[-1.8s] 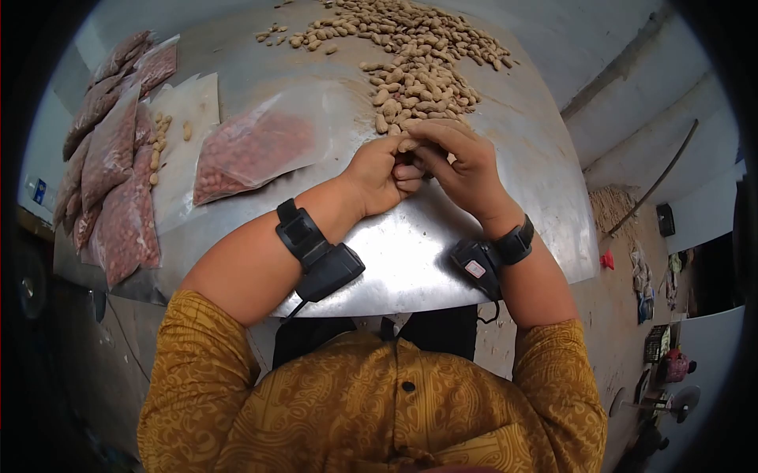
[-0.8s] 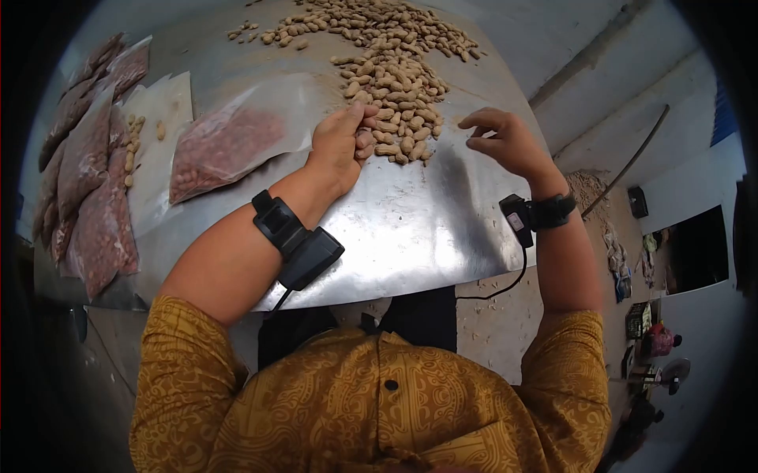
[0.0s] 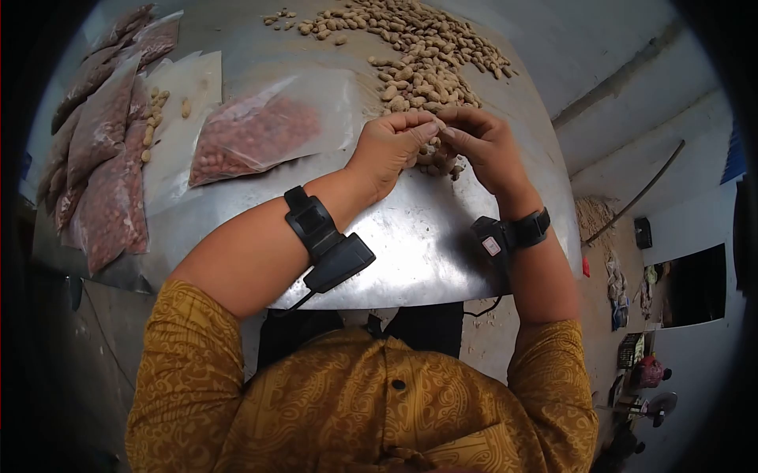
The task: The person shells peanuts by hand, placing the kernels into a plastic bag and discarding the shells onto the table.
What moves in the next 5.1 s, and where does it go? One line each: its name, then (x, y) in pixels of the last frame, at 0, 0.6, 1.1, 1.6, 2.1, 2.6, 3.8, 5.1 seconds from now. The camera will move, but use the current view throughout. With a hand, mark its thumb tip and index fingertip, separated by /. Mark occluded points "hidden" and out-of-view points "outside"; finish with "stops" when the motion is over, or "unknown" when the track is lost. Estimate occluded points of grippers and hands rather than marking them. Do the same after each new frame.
tan peanut pod: (437, 125) (440, 131) (440, 141) (440, 132) (445, 128) (433, 135) hidden hidden
handful of red peanut kernels: hidden hidden (415, 141) (412, 147) (409, 152) (406, 158) (398, 150) hidden
left hand: (433, 124)/(436, 120) (439, 125)/(441, 121) (439, 139)/(438, 142) (442, 125)/(440, 136) (439, 123)/(442, 134) (420, 133)/(431, 138) (409, 111)/(415, 124) (439, 127)/(443, 128)
right hand: (448, 128)/(440, 120) (442, 141)/(443, 130) (436, 146)/(429, 123) (438, 140)/(433, 120) (452, 131)/(443, 118) (434, 143)/(436, 130) (578, 154)/(580, 146) (447, 141)/(454, 133)

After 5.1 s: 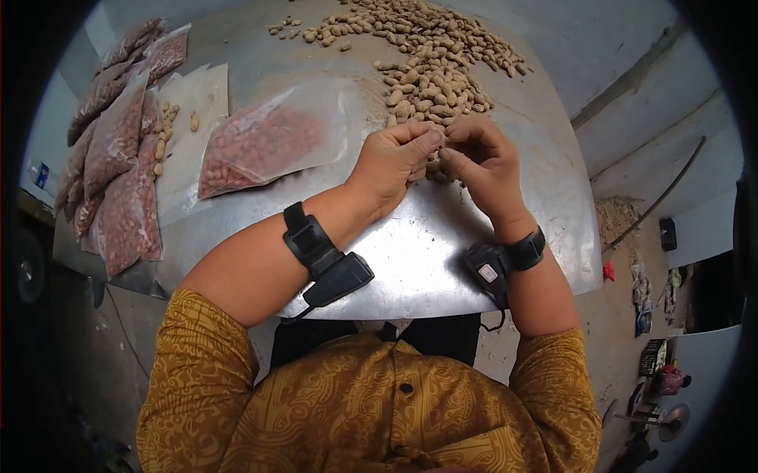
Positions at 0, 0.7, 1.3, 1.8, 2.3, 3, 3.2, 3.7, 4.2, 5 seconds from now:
tan peanut pod: (443, 142) (442, 149) (441, 140) (443, 132) (443, 140) (445, 129) (446, 129) (453, 128) (439, 129) (460, 127)
left hand: (436, 133)/(443, 134) (445, 150)/(444, 154) (438, 136)/(445, 145) (437, 131)/(444, 136) (445, 138)/(442, 138) (440, 128)/(436, 133) (439, 127)/(437, 130) (428, 119)/(437, 127) (417, 124)/(421, 135) (417, 129)/(430, 129)
right hand: (447, 148)/(454, 139) (440, 159)/(430, 131) (440, 152)/(437, 125) (445, 145)/(444, 120) (445, 149)/(444, 128) (447, 137)/(450, 120) (449, 135)/(449, 119) (460, 134)/(461, 114) (447, 138)/(450, 118) (476, 127)/(474, 110)

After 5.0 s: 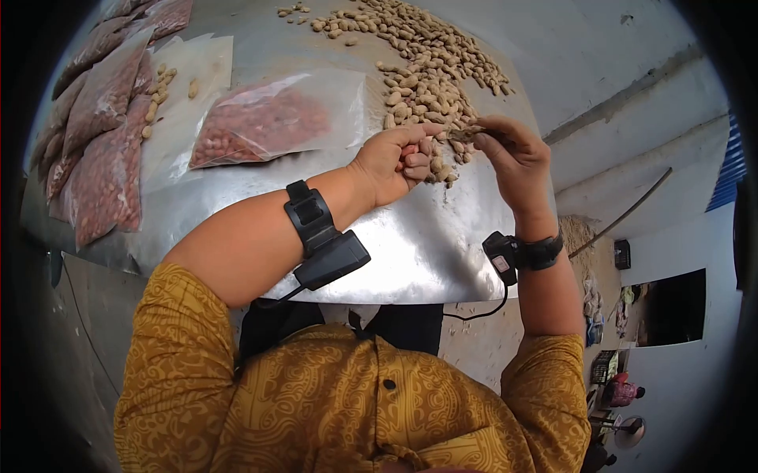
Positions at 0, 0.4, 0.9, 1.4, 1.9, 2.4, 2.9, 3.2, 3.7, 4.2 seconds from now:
tan peanut pod: (465, 134) (601, 175) hidden hidden hidden hidden hidden hidden hidden hidden
tan peanut pod: hidden hidden hidden hidden hidden hidden hidden (445, 173) (451, 148) (454, 153)
handful of red peanut kernels: (410, 151) (411, 160) (406, 148) (399, 134) (393, 120) hidden hidden hidden hidden hidden
left hand: (425, 129)/(435, 132) (430, 130)/(435, 140) (430, 127)/(432, 144) (446, 117)/(448, 138) (490, 137)/(494, 119) (562, 175)/(574, 142) (427, 110)/(443, 115) (428, 122)/(438, 126) (450, 150)/(448, 137) (453, 154)/(452, 157)
right hand: (480, 136)/(481, 122) (610, 179)/(611, 174) (526, 158)/(527, 138) (457, 137)/(426, 127) (443, 103)/(402, 94) (409, 53)/(373, 63) (473, 163)/(470, 151) (451, 177)/(449, 167) (451, 157)/(460, 150) (453, 164)/(450, 142)

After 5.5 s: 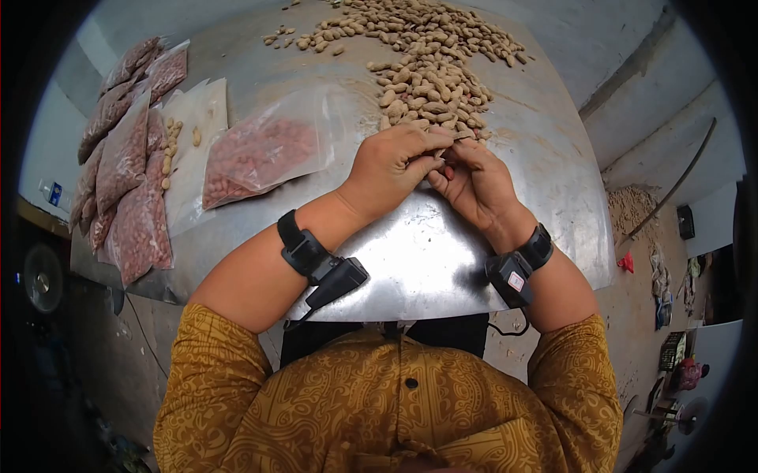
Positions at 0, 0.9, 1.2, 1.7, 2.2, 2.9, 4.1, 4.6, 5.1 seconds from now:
tan peanut pod: hidden (471, 158) (469, 158) (452, 147) (448, 157) (436, 161) (440, 151) (439, 144) (449, 148)
left hand: (434, 160)/(445, 137) (381, 134)/(374, 119) (382, 159)/(370, 151) (422, 150)/(424, 135) (441, 164)/(445, 147) (434, 154)/(437, 160) (428, 144)/(437, 152) (428, 143)/(440, 148) (442, 153)/(449, 140)
right hand: (455, 143)/(439, 134) (498, 156)/(499, 146) (468, 167)/(478, 157) (459, 152)/(453, 134) (453, 158)/(450, 146) (433, 166)/(429, 141) (442, 157)/(440, 150) (443, 150)/(436, 136) (457, 136)/(441, 143)

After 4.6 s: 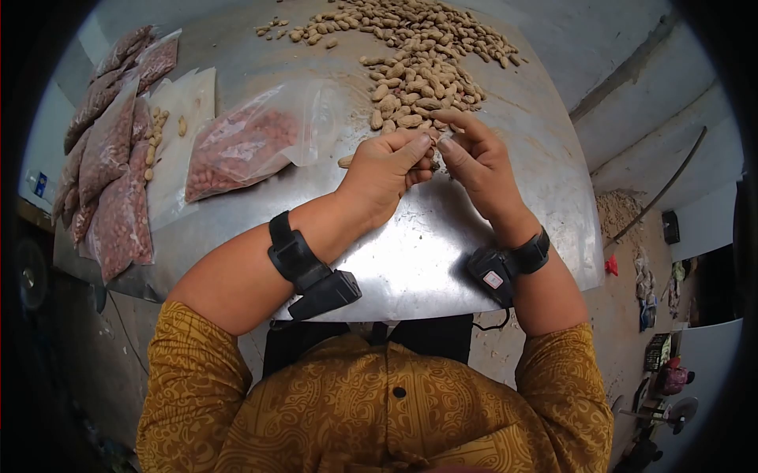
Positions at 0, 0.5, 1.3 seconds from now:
left hand: (424, 137)/(435, 143) (438, 148)/(445, 136) (410, 179)/(408, 160)
right hand: (439, 144)/(432, 130) (454, 131)/(437, 137) (454, 160)/(451, 156)

